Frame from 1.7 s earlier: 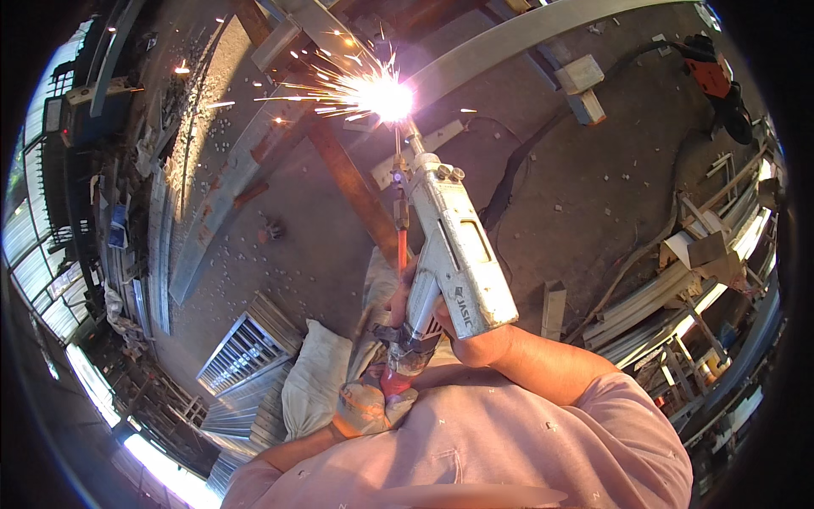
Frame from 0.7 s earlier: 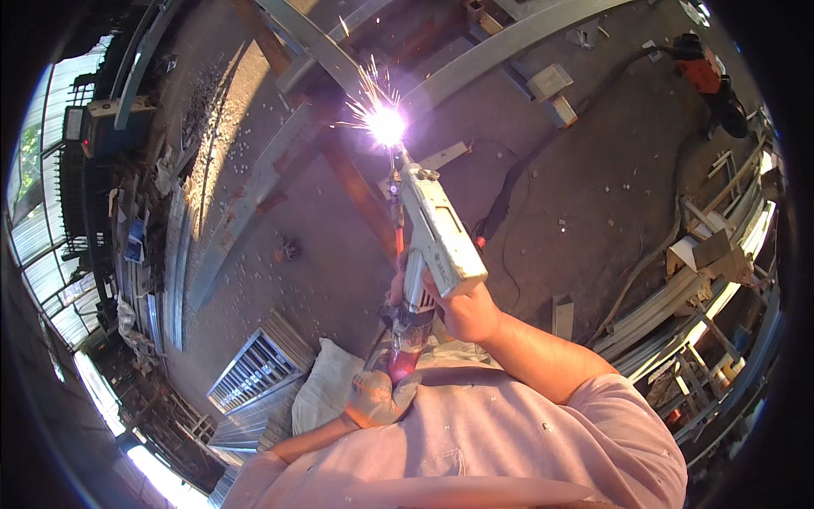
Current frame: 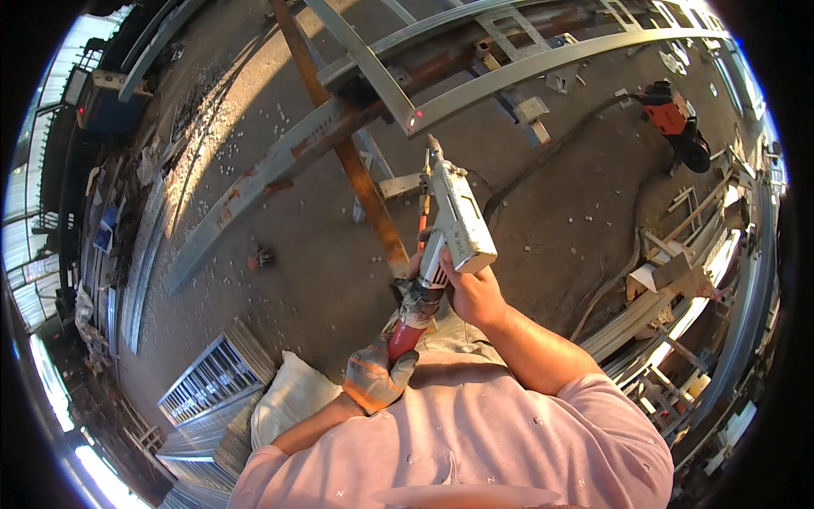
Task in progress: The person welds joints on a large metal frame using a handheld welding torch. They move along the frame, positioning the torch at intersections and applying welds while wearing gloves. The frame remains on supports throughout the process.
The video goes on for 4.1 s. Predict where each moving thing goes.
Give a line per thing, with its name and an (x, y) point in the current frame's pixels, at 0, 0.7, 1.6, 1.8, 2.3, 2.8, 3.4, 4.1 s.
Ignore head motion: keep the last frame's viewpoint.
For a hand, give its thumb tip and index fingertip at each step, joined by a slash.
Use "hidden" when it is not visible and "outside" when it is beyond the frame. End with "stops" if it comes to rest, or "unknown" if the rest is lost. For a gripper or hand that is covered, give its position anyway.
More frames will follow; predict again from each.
silver handheld welding torch with cable: (455, 214) (446, 218) (441, 216) (441, 216) (441, 218) (440, 223) (424, 217) (651, 225)
left hand: (415, 354)/(402, 343) (433, 368)/(415, 353) (424, 366)/(408, 356) (422, 366)/(405, 355) (422, 366)/(407, 353) (423, 369)/(408, 359) (416, 355)/(403, 360) (528, 369)/(528, 319)
right hand: (438, 253)/(421, 235) (441, 247)/(418, 227) (436, 242)/(415, 238) (434, 245)/(413, 234) (431, 249)/(410, 234) (428, 255)/(411, 245) (419, 243)/(408, 248) (608, 266)/(608, 246)

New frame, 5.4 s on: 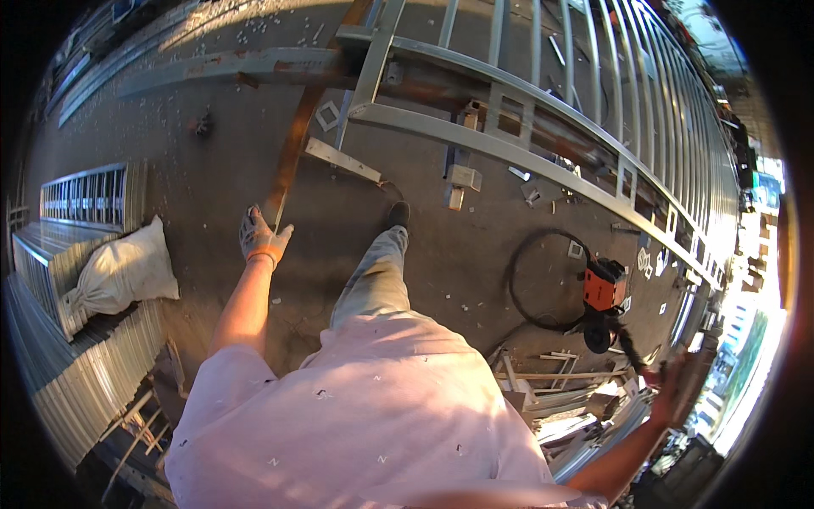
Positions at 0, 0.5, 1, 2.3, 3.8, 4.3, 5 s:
silver handheld welding torch with cable: (691, 375) (597, 268) (608, 228) (471, 164) (469, 158) (475, 154) (480, 150)
left hand: (287, 227)/(255, 207) (284, 244)/(252, 234) (284, 247)/(256, 237) (277, 243)/(254, 232) stops
right hand: (682, 361)/(684, 359) (581, 292)/(584, 282) (585, 252)/(585, 242) (478, 175)/(478, 162) (468, 177)/(466, 158) (475, 164)/(474, 155) (481, 162)/(477, 151)

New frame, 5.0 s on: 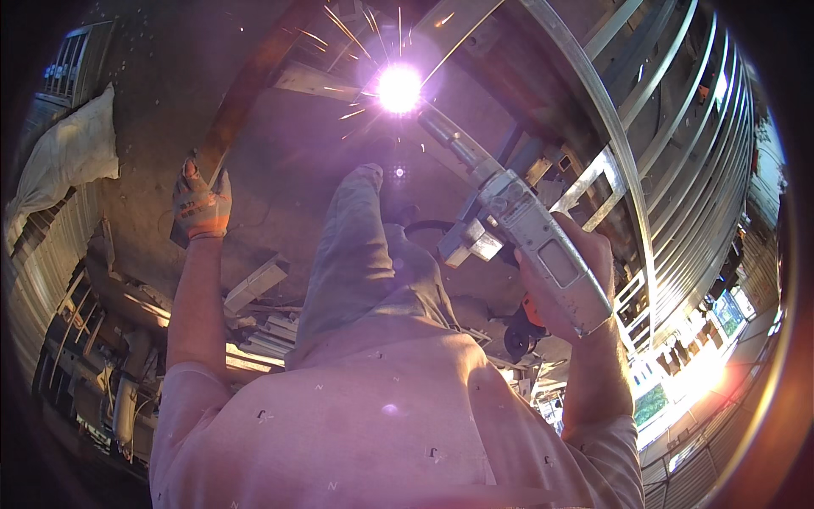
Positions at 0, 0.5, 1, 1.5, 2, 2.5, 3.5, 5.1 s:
silver handheld welding torch with cable: (534, 235) (537, 236) (642, 318) (654, 396) (643, 319) (575, 248) (571, 213) (573, 212)
left hand: (219, 171)/(189, 155) (220, 172)/(190, 157) (232, 174)/(199, 150) (322, 205)/(313, 170) (492, 212)/(514, 187) (522, 212)/(545, 179) (524, 227)/(544, 196) (524, 222)/(532, 189)
right hand: (526, 255)/(530, 232) (527, 260)/(536, 231) (602, 333)/(614, 322) (623, 398)/(630, 388) (622, 336)/(633, 318) (574, 272)/(589, 251) (566, 244)/(583, 231) (572, 243)/(588, 224)

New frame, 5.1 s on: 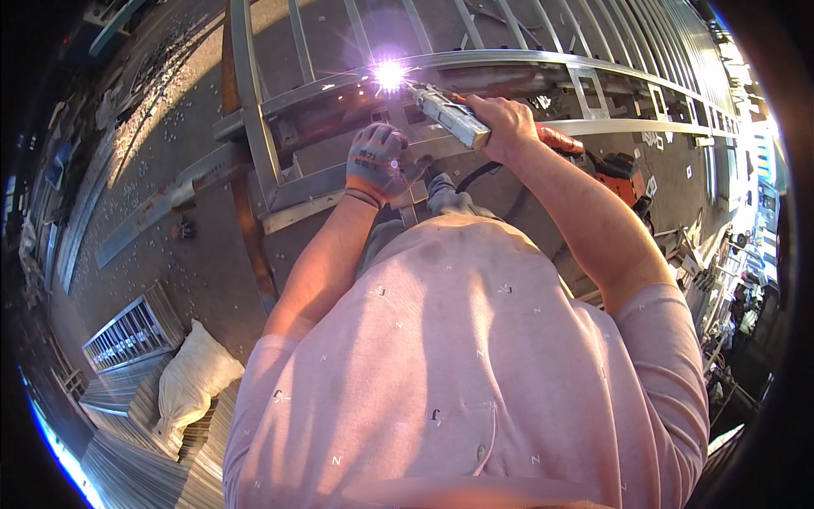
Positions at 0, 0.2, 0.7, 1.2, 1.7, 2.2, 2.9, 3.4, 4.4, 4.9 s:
silver handheld welding torch with cable: (452, 117) (468, 120) (481, 114) (481, 113) (483, 114) (486, 114) (493, 110) (501, 112) (492, 100) (492, 101)
left hand: (428, 160)/(404, 143) (427, 161)/(403, 144) (418, 163)/(403, 144) (421, 161)/(404, 144) (422, 160)/(403, 144) (421, 159)/(404, 143) (413, 152)/(395, 136) (359, 135)/(350, 133) (339, 150)/(329, 149) (337, 151)/(329, 151)
right hand: (479, 130)/(470, 108) (487, 137)/(480, 110) (500, 134)/(500, 114) (500, 132)/(501, 113) (503, 133)/(502, 112) (508, 135)/(507, 115) (516, 128)/(510, 110) (523, 127)/(518, 108) (537, 115)/(510, 110) (533, 116)/(504, 111)

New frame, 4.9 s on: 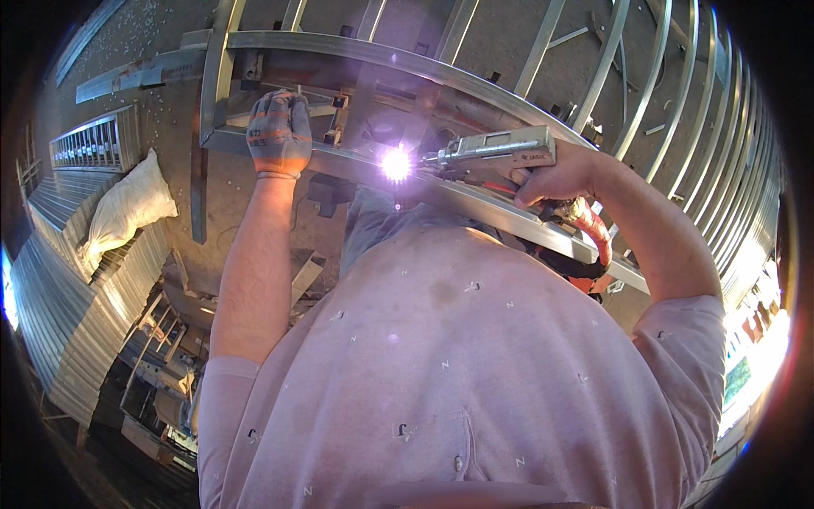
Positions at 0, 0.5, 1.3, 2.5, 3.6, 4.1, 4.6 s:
silver handheld welding torch with cable: (493, 150) (493, 153) (499, 156) (500, 138) (440, 129) stops
right hand: (517, 203)/(500, 167) (518, 203)/(499, 170) (524, 207)/(503, 171) (521, 196)/(503, 157) (466, 183)/(446, 153) (469, 181)/(443, 148) (474, 181)/(449, 149)

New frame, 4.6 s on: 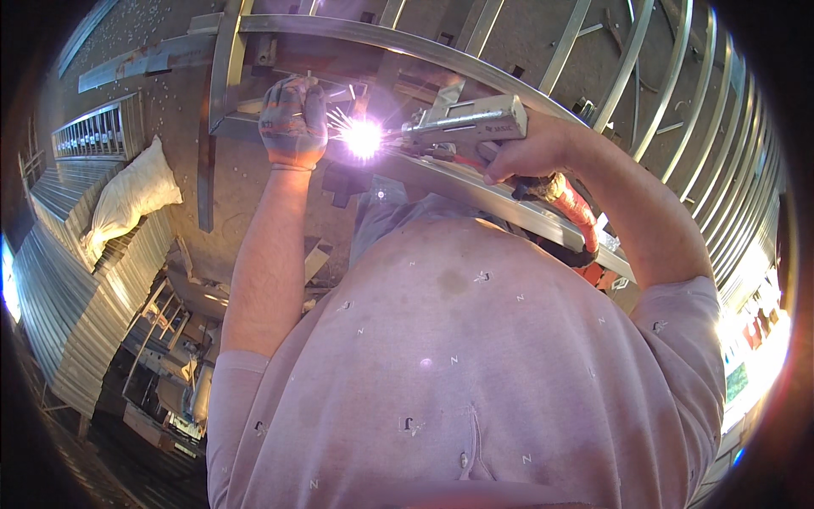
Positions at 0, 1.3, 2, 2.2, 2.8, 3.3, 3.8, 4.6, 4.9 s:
silver handheld welding torch with cable: (463, 123) (519, 137) (519, 155) (517, 157) (519, 159) (523, 162) (551, 157) (566, 247) (563, 291)
left hand: (318, 90)/(311, 82) (312, 93)/(304, 84) (307, 90)/(299, 81) (307, 90)/(300, 81) (304, 89)/(298, 81) (304, 90)/(299, 81) (298, 93)/(298, 80) (306, 89)/(302, 77) (313, 81)/(312, 70)
right hand: (492, 176)/(467, 142) (543, 196)/(523, 158) (542, 207)/(523, 155) (543, 207)/(523, 152) (543, 209)/(527, 157) (545, 210)/(524, 165) (565, 209)/(552, 177) (550, 271)/(563, 252) (543, 306)/(557, 299)

